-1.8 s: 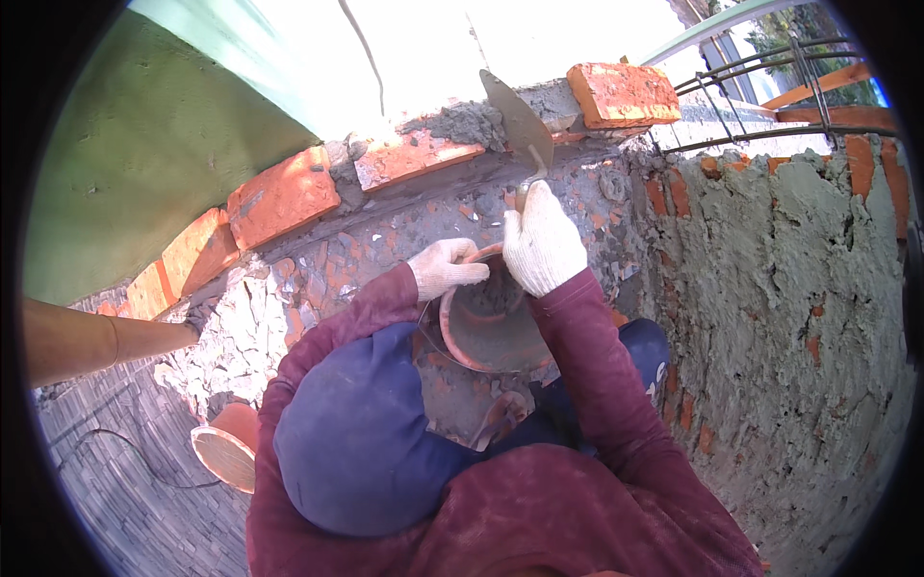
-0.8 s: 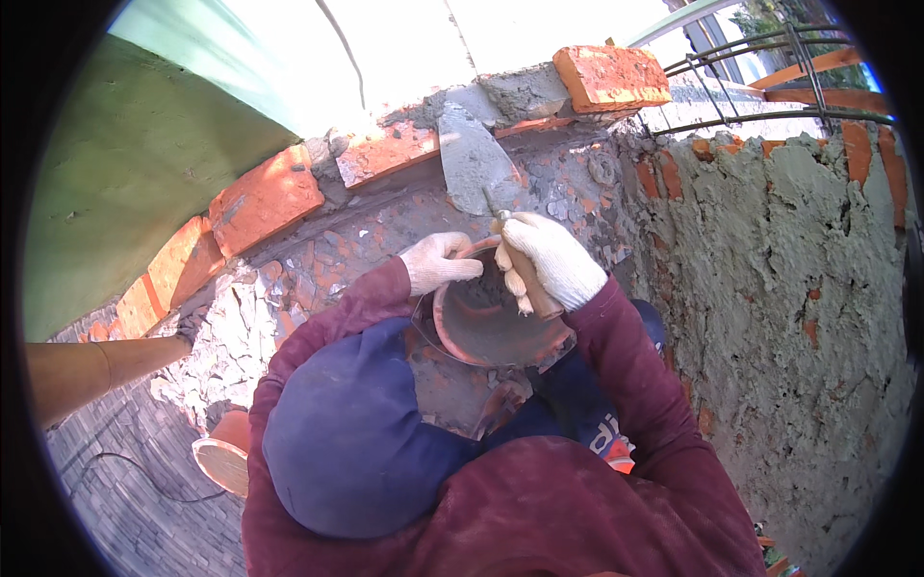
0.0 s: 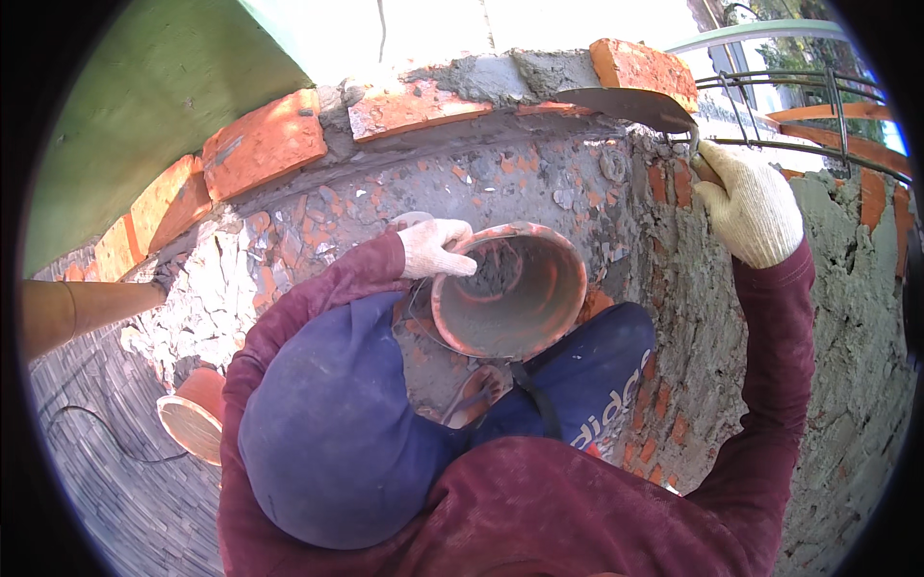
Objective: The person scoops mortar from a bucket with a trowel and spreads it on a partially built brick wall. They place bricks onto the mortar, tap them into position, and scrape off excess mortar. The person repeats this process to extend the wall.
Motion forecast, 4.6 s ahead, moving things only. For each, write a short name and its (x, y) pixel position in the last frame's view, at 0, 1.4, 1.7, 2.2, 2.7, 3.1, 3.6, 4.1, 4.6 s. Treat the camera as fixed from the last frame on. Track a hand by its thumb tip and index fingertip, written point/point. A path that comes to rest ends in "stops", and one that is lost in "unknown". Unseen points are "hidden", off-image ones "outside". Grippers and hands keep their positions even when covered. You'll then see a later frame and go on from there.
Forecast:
steel trowel with wooden handle: (642, 110) (521, 127) (533, 113) (574, 17) (530, 13) (574, 190) (549, 216) (533, 243) (539, 248)
nearly empty orange bucket: (507, 290) (494, 254) (500, 245) (501, 243) (500, 246) (521, 230) (532, 237) stops
left hand: (472, 269)/(451, 258) (471, 233)/(454, 225) (474, 225)/(460, 216) (475, 223)/(459, 218) (469, 225)/(455, 219) (499, 176)/(491, 183) (532, 186)/(516, 188) (555, 187)/(531, 186) (544, 178)/(525, 179)
right hand: (710, 189)/(701, 149) (542, 168)/(519, 183) (574, 168)/(543, 185) (635, 84)/(631, 62) (644, 63)/(626, 32) (616, 250)/(613, 222) (585, 274)/(586, 245) (571, 295)/(575, 265) (573, 305)/(575, 276)

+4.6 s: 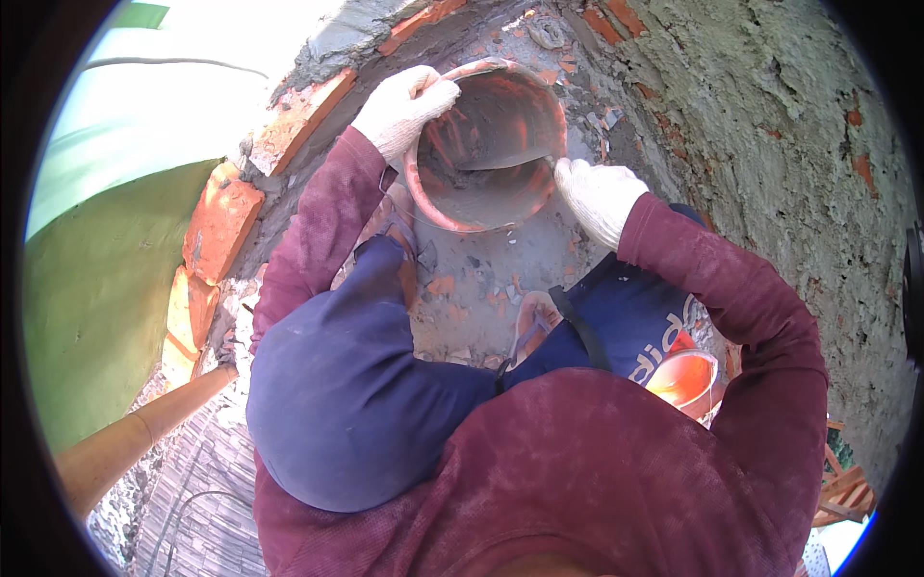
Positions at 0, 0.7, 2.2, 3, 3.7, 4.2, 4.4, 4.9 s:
steel trowel with wooden handle: (513, 156) (527, 102) (481, 200) (270, 159) (491, 149) (533, 120) (539, 153) (494, 196)
nearly empty orange bucket: (485, 147) (510, 143) (460, 166) (473, 202) (465, 173) (501, 179) (502, 179) (469, 167)
left hand: (454, 90)/(443, 101) (496, 81)/(469, 93) (391, 161)/(396, 163) (406, 164)/(420, 163) (385, 155)/(396, 148) (493, 119)/(468, 130) (490, 121)/(477, 127) (402, 142)/(413, 143)
right hand: (578, 198)/(567, 166) (591, 157)/(578, 127) (572, 224)/(551, 225) (323, 208)/(332, 196) (588, 188)/(572, 168) (594, 168)/(578, 122) (596, 208)/(590, 187) (598, 220)/(569, 215)

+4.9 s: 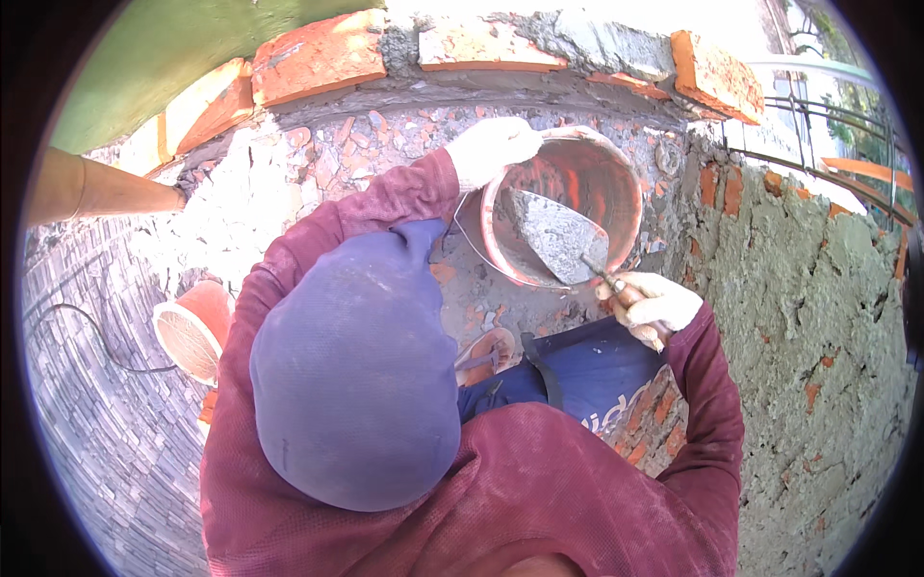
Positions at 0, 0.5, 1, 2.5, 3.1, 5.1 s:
steel trowel with wooden handle: (566, 242) (482, 14) (627, 77) (585, 383) (502, 560) (526, 531)
nearly empty orange bucket: (563, 206) (479, 142) (128, 381) hidden hidden hidden
bucket full of mortar: hidden hidden hidden hidden (585, 568) (548, 498)
left hand: (535, 146)/(535, 152) (395, 129)/(387, 132) (115, 413)/(106, 385) (596, 225)/(577, 180) (646, 526)/(634, 457) unknown
right hand: (632, 316)/(605, 296) (555, 110)/(543, 68) (630, 184)/(628, 150) (559, 405)/(541, 400) (493, 553)/(482, 550) (535, 523)/(533, 521)

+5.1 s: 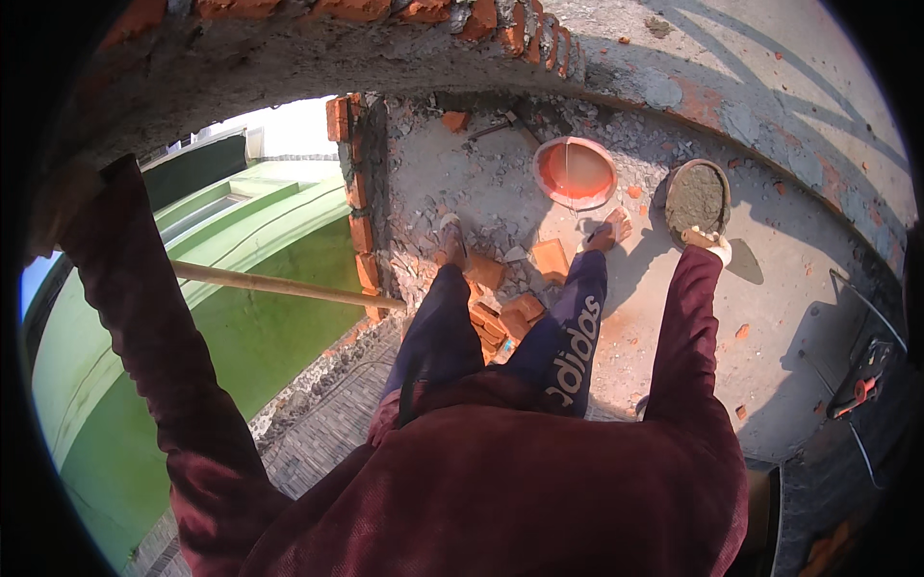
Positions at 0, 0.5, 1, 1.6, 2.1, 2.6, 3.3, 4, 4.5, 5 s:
steel trowel with wooden handle: (739, 260) (723, 284) (467, 144) (373, 172) (392, 239) (399, 191) (399, 189) (411, 204) (415, 208) (378, 190)
bucket full of mortar: (697, 202) (645, 266) (475, 183) (398, 168) (415, 216) stops
right hand: (734, 242)/(728, 241) (683, 280)/(680, 282) (469, 182)/(473, 187) (381, 199)/(394, 196) (404, 246)/(411, 241) (405, 175)/(404, 171) (389, 175)/(395, 167) (404, 184)/(408, 184) (410, 192)/(414, 190) (375, 173)/(376, 171)

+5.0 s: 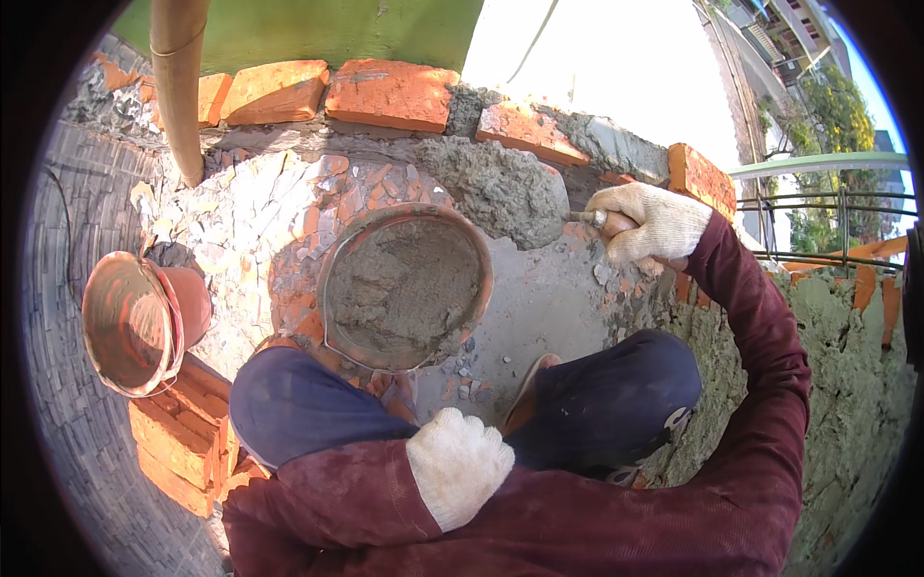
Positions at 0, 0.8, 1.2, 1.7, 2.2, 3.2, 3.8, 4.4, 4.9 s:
steel trowel with wooden handle: (527, 202) (524, 139) (532, 136) (542, 142) (514, 140) (598, 162) (437, 212) (440, 297) (519, 235)
left hand: (484, 470)/(484, 463) (488, 459)/(488, 452) (484, 461)/(483, 454) (484, 466)/(482, 458) (488, 469)/(483, 463) (474, 492)/(472, 484) (474, 506)/(480, 487) (468, 500)/(465, 488) (470, 477)/(470, 468)
right hand: (609, 254)/(597, 236) (570, 180)/(570, 202) (572, 170)/(585, 188) (596, 202)/(605, 181) (560, 194)/(569, 171) (655, 231)/(654, 213) (525, 240)/(511, 222) (506, 325)/(503, 311) (602, 290)/(589, 266)

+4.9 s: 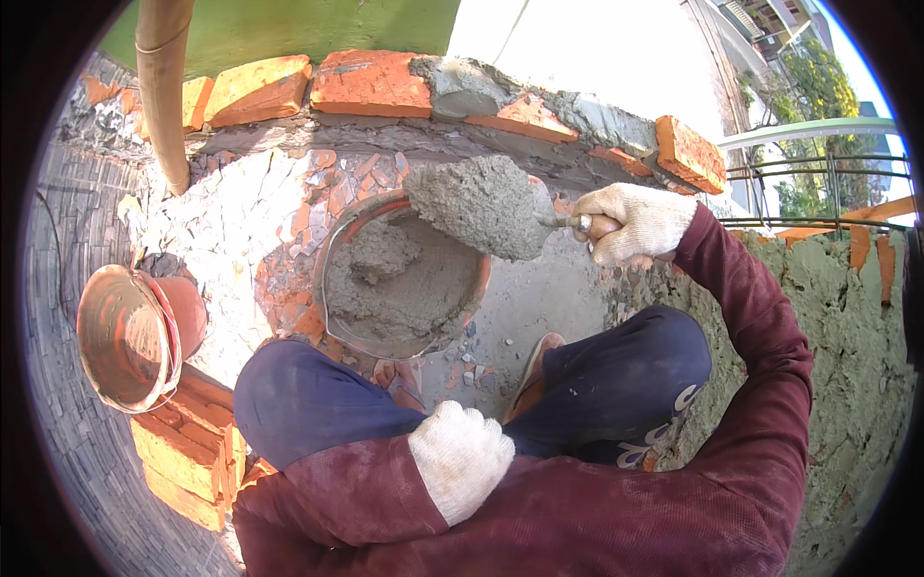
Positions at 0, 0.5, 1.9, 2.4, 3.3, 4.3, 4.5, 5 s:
steel trowel with wooden handle: (513, 213) (565, 82) (537, 142) (587, 165) (416, 245) (613, 93) (633, 101) (620, 142)
left hand: (483, 463)/(482, 454) (494, 447)/(490, 440) (486, 447)/(479, 444) (487, 442)/(480, 434) (489, 474)/(486, 465) (485, 435)/(477, 430) (480, 433)/(472, 425) (463, 437)/(458, 429)
right hand: (600, 262)/(584, 239) (611, 153)/(615, 125) (572, 213)/(580, 199) (618, 222)/(622, 208) (487, 248)/(484, 241) (663, 155)/(670, 144) (671, 169)/(677, 169) (655, 192)/(669, 199)

